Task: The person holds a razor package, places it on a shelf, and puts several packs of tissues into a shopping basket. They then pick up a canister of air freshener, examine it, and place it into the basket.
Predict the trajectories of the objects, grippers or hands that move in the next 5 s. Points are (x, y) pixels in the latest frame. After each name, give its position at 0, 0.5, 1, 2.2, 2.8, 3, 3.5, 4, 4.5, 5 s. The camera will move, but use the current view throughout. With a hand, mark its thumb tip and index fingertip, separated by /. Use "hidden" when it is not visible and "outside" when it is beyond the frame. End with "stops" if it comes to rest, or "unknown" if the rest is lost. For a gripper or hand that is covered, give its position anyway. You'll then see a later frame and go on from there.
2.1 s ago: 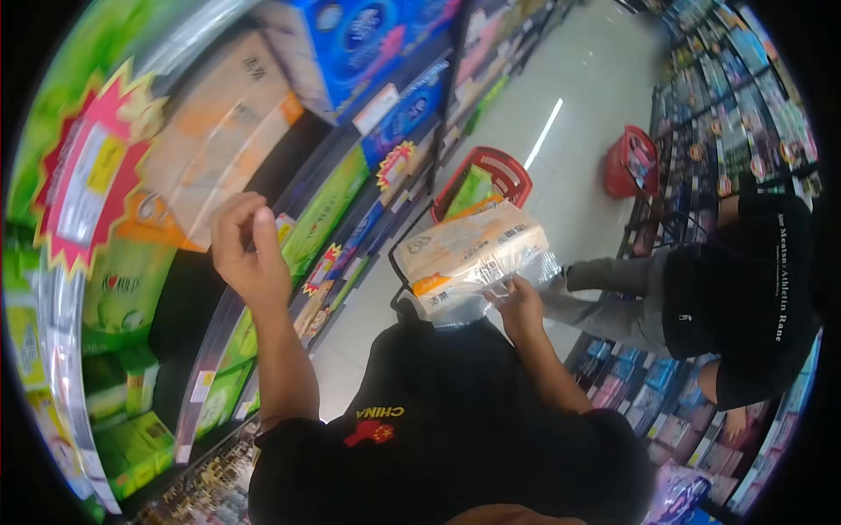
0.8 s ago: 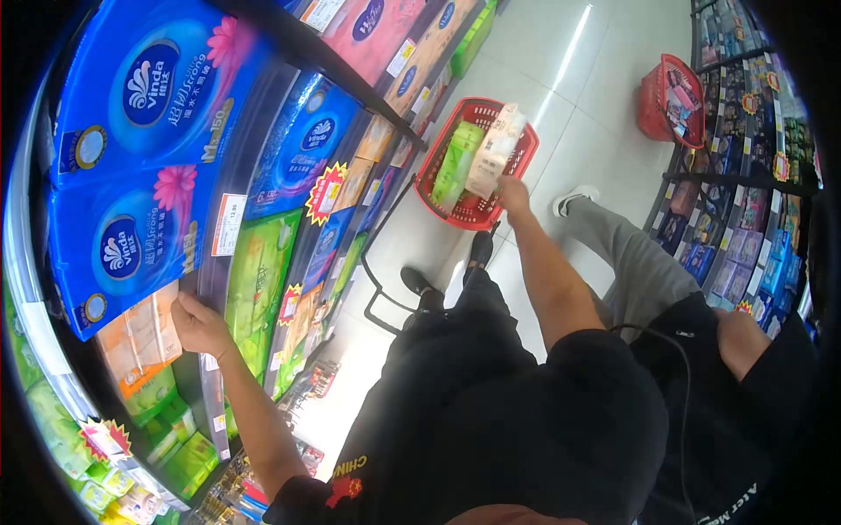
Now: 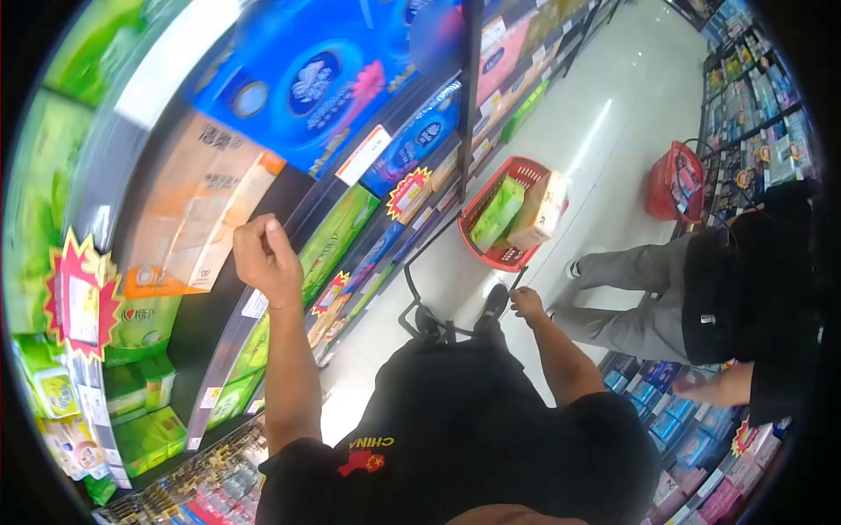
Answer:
blue Vinda tissue pack: (302, 81) (302, 81) (308, 78) (366, 143) (402, 175) (472, 240) (529, 306) (529, 250) (546, 173) (538, 182)
left hand: (271, 221)/(272, 218) (217, 240)/(200, 222) (220, 96)/(208, 93) (388, 281)/(400, 277) (262, 236)/(251, 218) (281, 216)/(275, 208) (313, 203)/(309, 201) (315, 198)/(310, 198) (317, 190)/(307, 188) (311, 193)/(299, 192)
right hand: (513, 294)/(512, 297) (467, 332)/(470, 332) (480, 308)/(481, 307) (479, 226)/(457, 215) (532, 272)/(507, 246) (588, 303)/(567, 293) (553, 317)/(544, 318) (558, 260)/(551, 262) (564, 182)/(558, 183) (505, 261)/(507, 265)

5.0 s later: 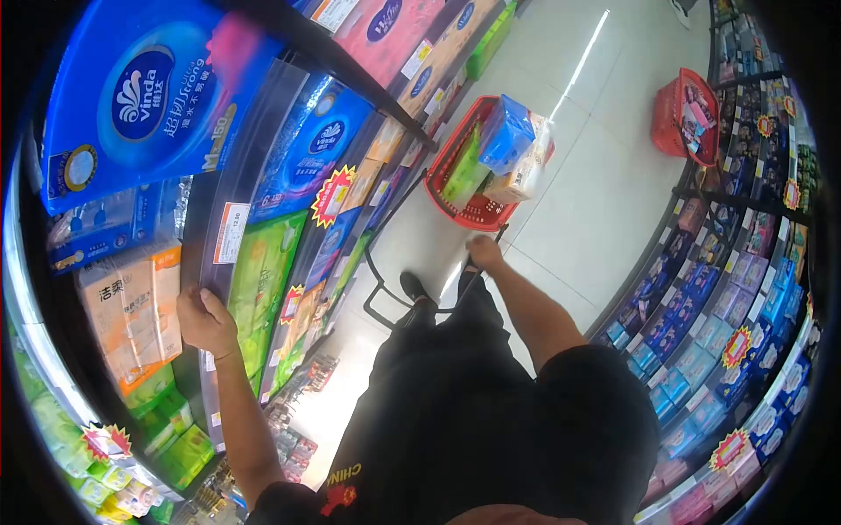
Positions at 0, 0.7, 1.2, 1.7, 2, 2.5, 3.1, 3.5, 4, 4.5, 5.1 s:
orange and white tissue pack: (524, 165) (524, 165) (524, 165) (512, 195) (518, 197) (538, 180) (570, 149) (575, 113) (577, 76) (603, 54) (611, 38)
blue Vinda tissue pack: (507, 134) (507, 134) (507, 134) (506, 140) (507, 139) (520, 128) (539, 104) (550, 82) (566, 56) (578, 37) (586, 25)
red wheeled shopping basket: (484, 164) (484, 164) (480, 171) (482, 171) (484, 172) (498, 162) (520, 140) (531, 115) (540, 82) (560, 65) (571, 49)
left hand: (201, 289)/(195, 286) (204, 303)/(194, 300) (209, 318)/(193, 310) (210, 322)/(192, 314) (206, 325)/(191, 316) (345, 321)/(340, 310) (371, 290)/(367, 288) (409, 218)/(405, 218) (405, 181)/(401, 187) (459, 140)/(455, 152) (500, 117)/(492, 124)
right hand: (467, 241)/(472, 243) (426, 314)/(434, 305) (387, 332)/(396, 322) (385, 333)/(393, 320) (388, 326)/(399, 315) (419, 305)/(423, 296) (443, 278)/(451, 270) (465, 238)/(476, 230) (494, 190)/(505, 189) (545, 144)/(546, 144) (585, 123)/(589, 124)

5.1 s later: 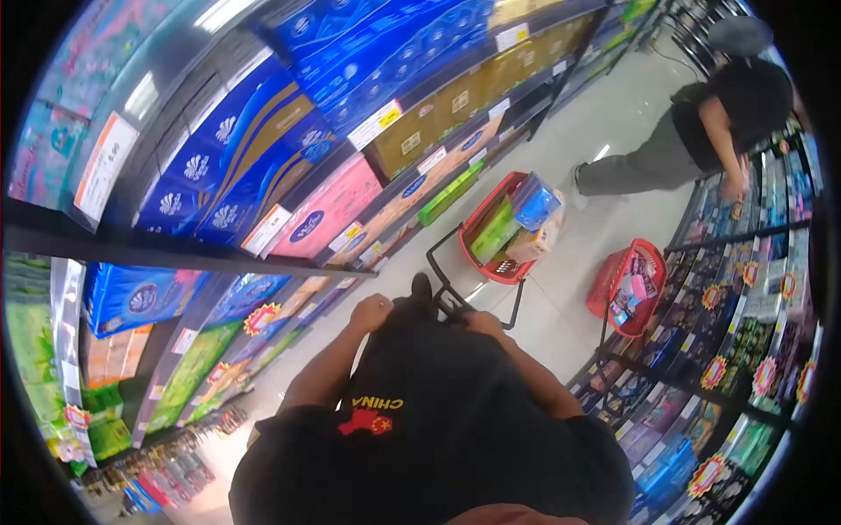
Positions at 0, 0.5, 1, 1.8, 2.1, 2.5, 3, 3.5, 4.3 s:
orange and white tissue pack: (539, 234) (507, 211) (512, 188) (594, 118) (610, 108) (613, 97) (635, 75) (660, 74) (658, 59)
blue Vinda tissue pack: (535, 203) (506, 176) (512, 154) (589, 97) (607, 88) (609, 77) (631, 60) (655, 62) (652, 47)
red wheeled shopping basket: (509, 228) (493, 211) (500, 192) (559, 150) (572, 142) (583, 127) (602, 110) (622, 108) (631, 86)
left hand: (391, 305)/(387, 305) (379, 282)/(377, 284) (359, 278)/(358, 283) (423, 228)/(421, 235) (440, 227)/(436, 235) (449, 196)/(444, 206) (464, 166)/(460, 177) (545, 137)/(539, 141) (567, 109)/(563, 114)
right hand: (454, 329)/(464, 326) (471, 305)/(475, 307) (472, 282)/(478, 281) (504, 225)/(516, 229) (531, 219)/(535, 224) (551, 196)/(552, 200) (569, 166)/(569, 172) (598, 157)/(594, 160) (626, 131)/(624, 135)

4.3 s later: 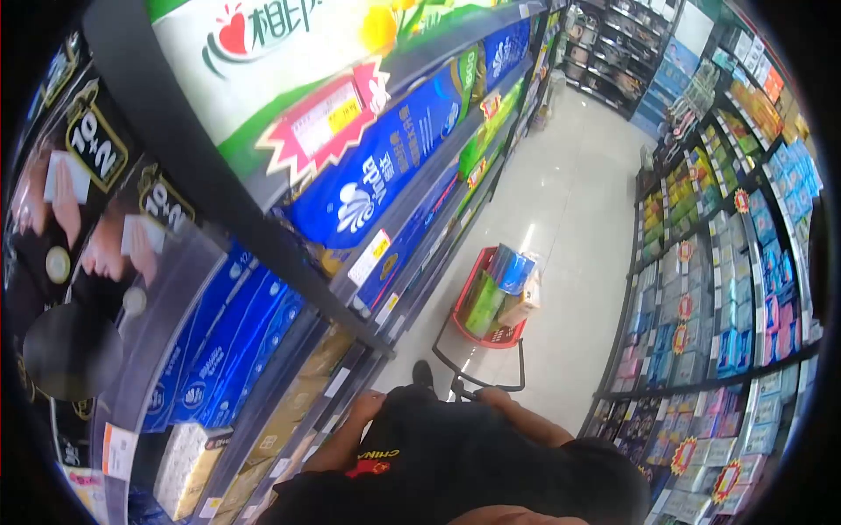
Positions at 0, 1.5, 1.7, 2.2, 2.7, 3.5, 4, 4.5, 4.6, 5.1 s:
orange and white tissue pack: (522, 299) (556, 221) (557, 216) (558, 203) (567, 183) (576, 162) stops
blue Vinda tissue pack: (513, 269) (545, 202) (546, 197) (550, 183) (559, 167) (567, 146) stops
red wheeled shopping basket: (494, 298) (529, 229) (530, 224) (534, 208) (545, 192) (556, 171) stops
left hand: (384, 399)/(383, 399) (475, 282)/(470, 288) (478, 277)/(473, 283) (481, 226)/(479, 234) (470, 226)/(467, 237) (528, 194)/(524, 201) (515, 209)/(513, 215) (494, 153)/(488, 158) (486, 146)/(477, 153) (470, 139)/(460, 143)
right hand: (475, 403)/(476, 401) (523, 281)/(525, 283) (522, 270)/(525, 273) (527, 230)/(532, 236) (544, 211)/(545, 216) (569, 184)/(572, 191) stops

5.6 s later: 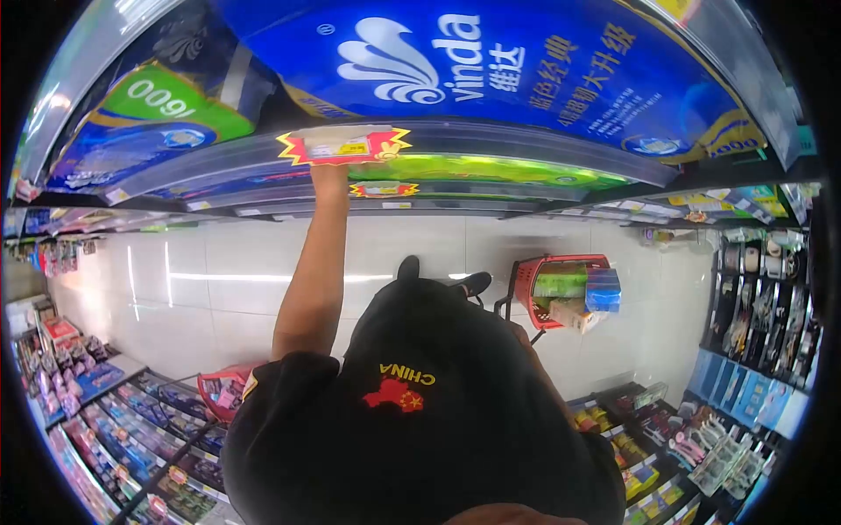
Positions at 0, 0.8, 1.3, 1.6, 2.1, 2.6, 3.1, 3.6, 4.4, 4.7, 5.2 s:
left hand: (341, 148)/(337, 137) (335, 152)/(330, 140) (332, 146)/(334, 135) (332, 141)/(335, 132) (335, 150)/(340, 145) (331, 151)/(336, 147) (329, 147)/(337, 143) (332, 144)/(340, 140) (334, 141)/(339, 135) (332, 151)/(340, 145) (401, 269)/(399, 262)
right hand: (498, 330)/(497, 329) (498, 323)/(498, 327) (491, 326)/(492, 326) (489, 329)/(489, 327) (494, 324)/(494, 322) (527, 287)/(522, 288) (497, 314)/(500, 319) (488, 319)/(490, 320) (489, 320)/(490, 323) (485, 320)/(489, 322) (482, 322)/(488, 319)

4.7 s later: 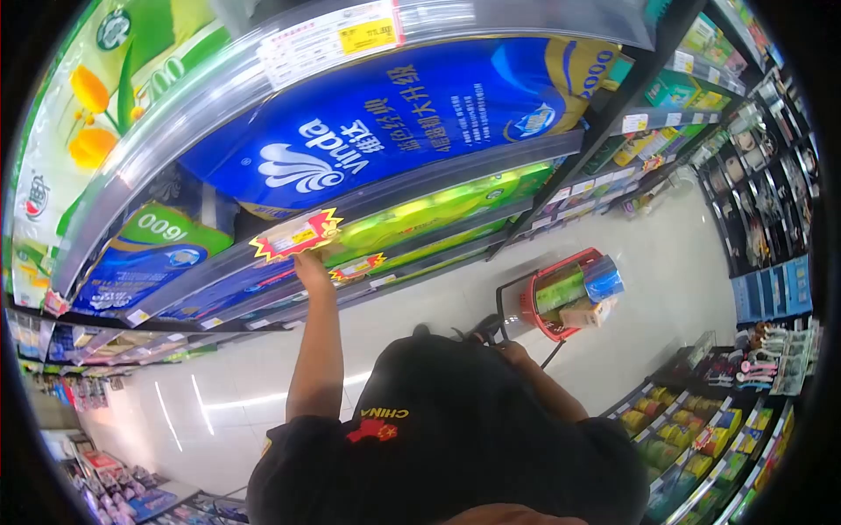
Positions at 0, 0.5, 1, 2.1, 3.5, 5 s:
orange and white tissue pack: (589, 312) (589, 312) (589, 312) (611, 298) (649, 278) (675, 261)
blue Vinda tissue pack: (603, 278) (603, 278) (603, 278) (622, 273) (656, 252) (678, 240)
red wheeled shopping basket: (566, 295) (566, 295) (566, 295) (590, 283) (631, 264) (656, 249)
left hand: (301, 246)/(307, 240) (395, 329)/(393, 324) (362, 335)/(361, 338) (441, 299)/(437, 305) (553, 253)/(545, 259) (606, 233)/(599, 237)
right hand: (489, 348)/(496, 350) (490, 352)/(496, 349) (494, 350)/(500, 347) (538, 309)/(541, 313) (613, 299)/(614, 305) (657, 268)/(655, 274)

